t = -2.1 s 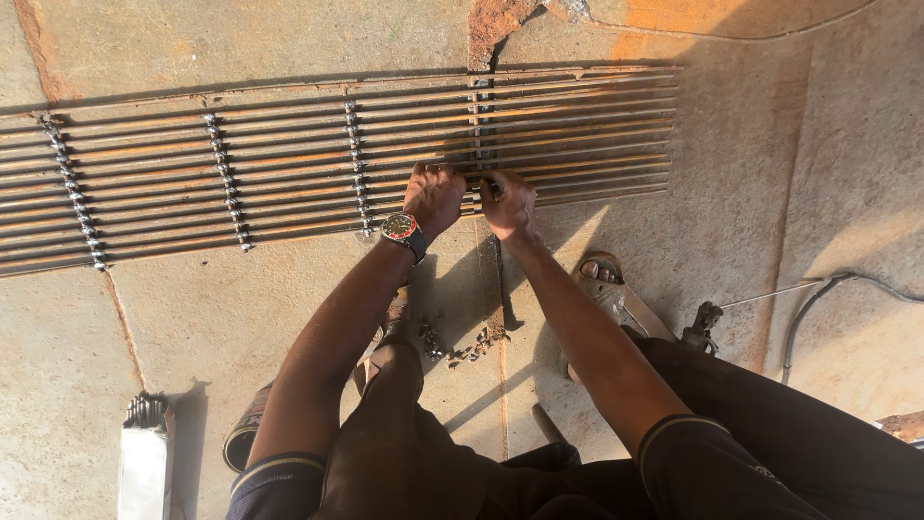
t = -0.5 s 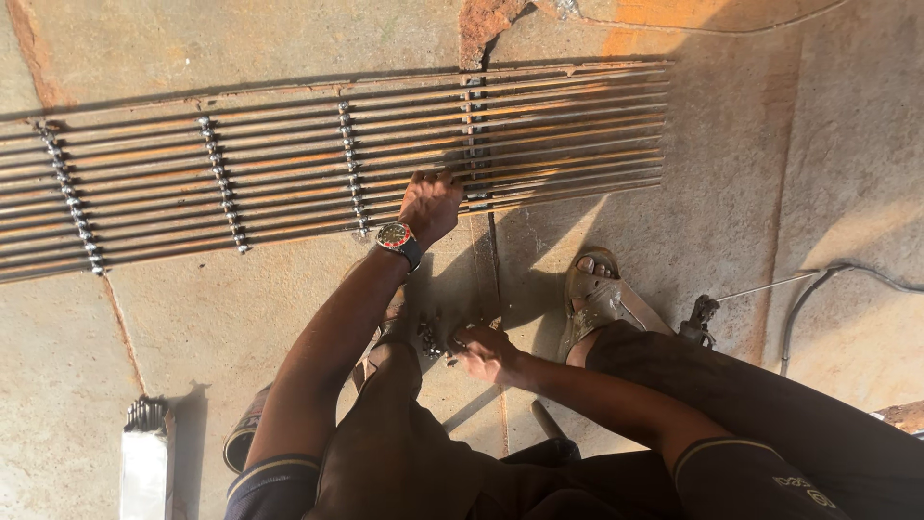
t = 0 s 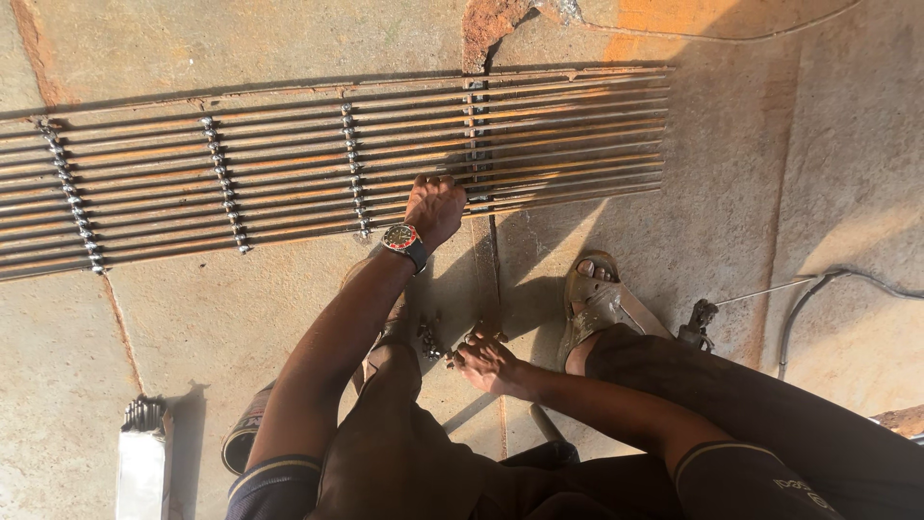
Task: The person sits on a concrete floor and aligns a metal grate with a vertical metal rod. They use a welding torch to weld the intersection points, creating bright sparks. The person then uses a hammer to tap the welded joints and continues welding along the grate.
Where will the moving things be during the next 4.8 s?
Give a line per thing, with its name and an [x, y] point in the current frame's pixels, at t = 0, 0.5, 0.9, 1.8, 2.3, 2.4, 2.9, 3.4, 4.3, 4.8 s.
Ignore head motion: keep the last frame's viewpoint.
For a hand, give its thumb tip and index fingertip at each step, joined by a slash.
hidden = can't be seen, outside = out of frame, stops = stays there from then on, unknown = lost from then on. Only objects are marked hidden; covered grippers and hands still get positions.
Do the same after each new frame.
left hand: [458, 195]/[458, 192] [454, 196]/[456, 200] [462, 190]/[461, 191] [448, 198]/[453, 192] [452, 206]/[453, 204] [454, 216]/[466, 202] [471, 215]/[476, 200] [460, 199]/[454, 203] [453, 205]/[455, 190] [456, 200]/[458, 188]
right hand: [455, 332]/[448, 347] [447, 338]/[443, 338] [463, 264]/[460, 262] [468, 225]/[466, 218] [471, 217]/[469, 211] [471, 213]/[469, 206] [482, 205]/[479, 198] [489, 194]/[489, 187] [473, 176]/[460, 169] [481, 184]/[469, 173]

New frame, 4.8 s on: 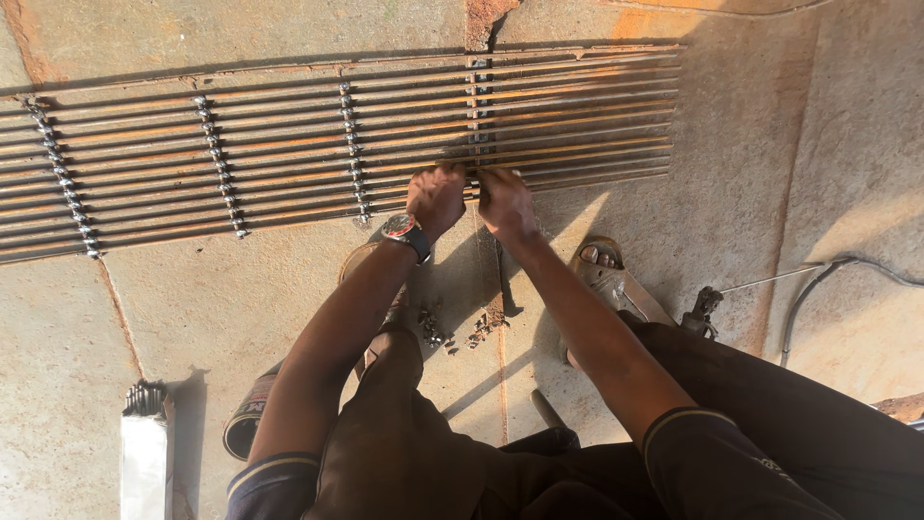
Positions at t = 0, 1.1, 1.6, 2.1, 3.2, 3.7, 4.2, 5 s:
left hand: [458, 184]/[459, 172] [459, 183]/[456, 175] [452, 223]/[452, 173] [451, 219]/[451, 178] [444, 221]/[443, 202] [440, 216]/[440, 199] [471, 220]/[458, 209] [443, 231]/[449, 179]
right hand: [483, 168]/[471, 157] [482, 183]/[485, 167] [484, 170]/[484, 165] [472, 172]/[470, 165] [421, 298]/[426, 295] [486, 211]/[474, 214] [478, 204]/[469, 201] [471, 179]/[471, 168]

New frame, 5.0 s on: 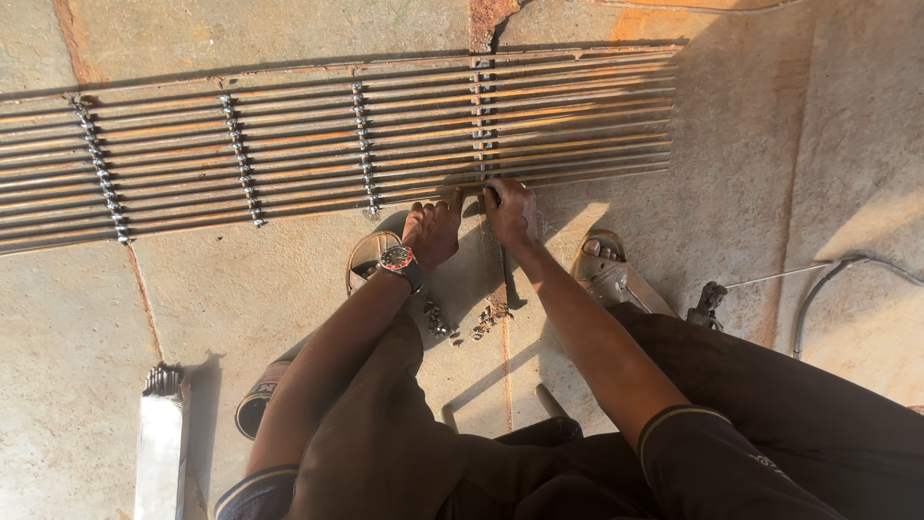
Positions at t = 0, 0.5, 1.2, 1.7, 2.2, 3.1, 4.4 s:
left hand: [451, 232]/[457, 182] [457, 202]/[461, 186] [454, 203]/[458, 185] [449, 206]/[447, 179] [437, 211]/[429, 198] [415, 225]/[404, 209] [425, 217]/[426, 187]
right hand: [478, 180]/[478, 170] [481, 183]/[479, 176] [488, 202]/[471, 185] [431, 320]/[419, 305] [441, 283]/[436, 278] [482, 183]/[480, 169] [525, 160]/[519, 154]

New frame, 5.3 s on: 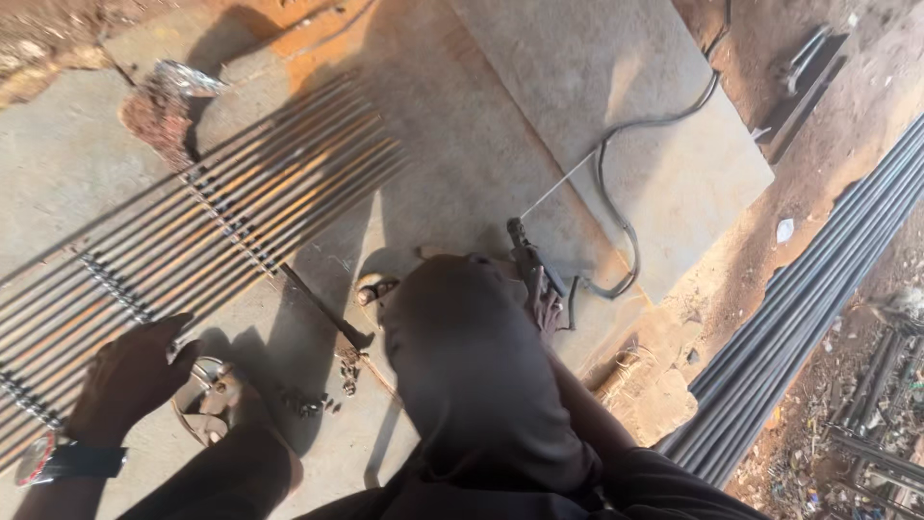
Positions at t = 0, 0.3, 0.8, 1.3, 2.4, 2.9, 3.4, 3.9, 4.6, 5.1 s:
welding electrode holder with rod: [528, 263] [532, 265] [530, 211] [391, 197] [386, 203] [389, 201] [393, 202] [391, 201] [395, 200] [422, 179]
left hand: [195, 346]/[188, 316] [196, 358]/[185, 325] [230, 360]/[218, 332] [288, 326]/[273, 300] [317, 351]/[307, 323] stops
right hand: [524, 317]/[538, 311] [523, 280]/[544, 273] [525, 263]/[560, 232] [413, 228]/[436, 149] [410, 229]/[425, 156] [411, 229]/[428, 156] [415, 227]/[431, 156] [412, 228]/[429, 154] [415, 228]/[435, 152] [422, 217]/[446, 156]

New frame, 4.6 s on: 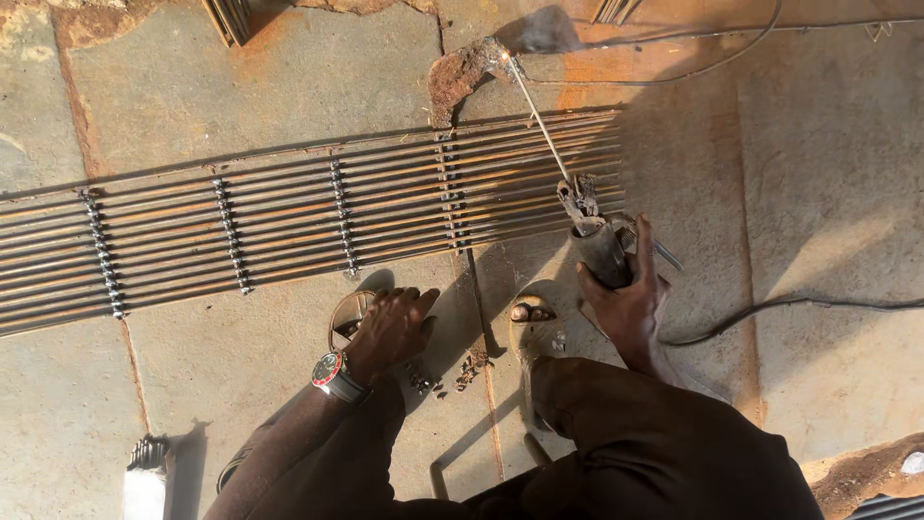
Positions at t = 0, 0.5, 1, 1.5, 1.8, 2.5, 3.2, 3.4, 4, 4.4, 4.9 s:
welding electrode holder with rod: [596, 243] [636, 239] [617, 239] [618, 239] [573, 278] [565, 280] [567, 282] [566, 281] [563, 281] [563, 279] [587, 275]
left hand: [431, 318]/[436, 290] [431, 322]/[433, 293] [433, 324]/[435, 294] [431, 319]/[436, 292] [433, 318]/[439, 292] [436, 316]/[441, 290] [435, 314]/[434, 289] [435, 314]/[438, 292] [435, 318]/[438, 294] [439, 319]/[445, 290] [355, 495]/[414, 462]
right hand: [581, 269]/[647, 215] [598, 265]/[653, 223] [587, 268]/[663, 221] [591, 268]/[665, 221] [572, 303]/[613, 248] [564, 306]/[597, 248] [567, 313]/[597, 249] [564, 313]/[596, 248] [561, 307]/[590, 244] [562, 300]/[597, 246] [579, 298]/[632, 244]

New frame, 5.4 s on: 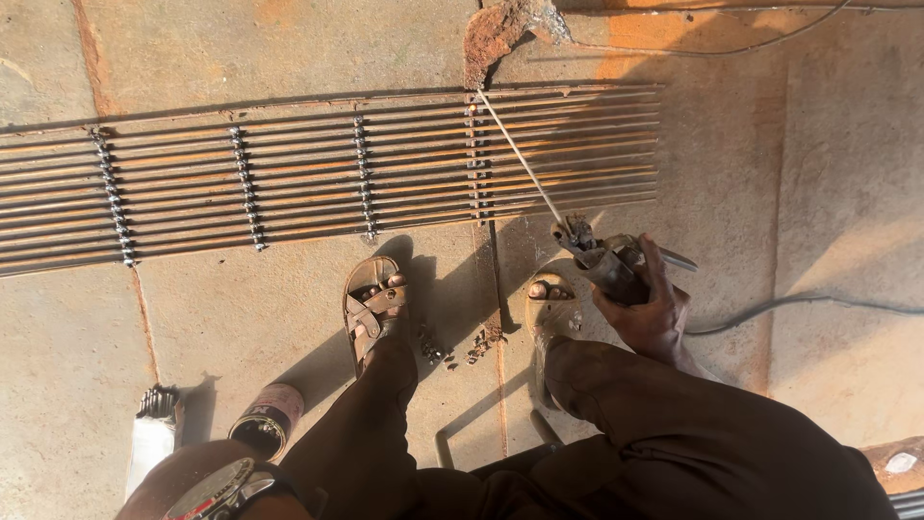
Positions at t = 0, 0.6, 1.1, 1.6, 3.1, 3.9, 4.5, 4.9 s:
left hand: [409, 483]/[446, 447] [426, 250]/[429, 218] [445, 281]/[449, 251] [443, 281]/[449, 250] [440, 288]/[449, 256] [446, 283]/[447, 254] [441, 289]/[448, 253] [435, 287]/[447, 256]
right hand: [596, 288]/[648, 233] [592, 295]/[633, 237] [589, 297]/[628, 237] [586, 298]/[626, 235] [587, 293]/[623, 236] [588, 303]/[624, 240] [586, 303]/[624, 234] [584, 301]/[597, 257]

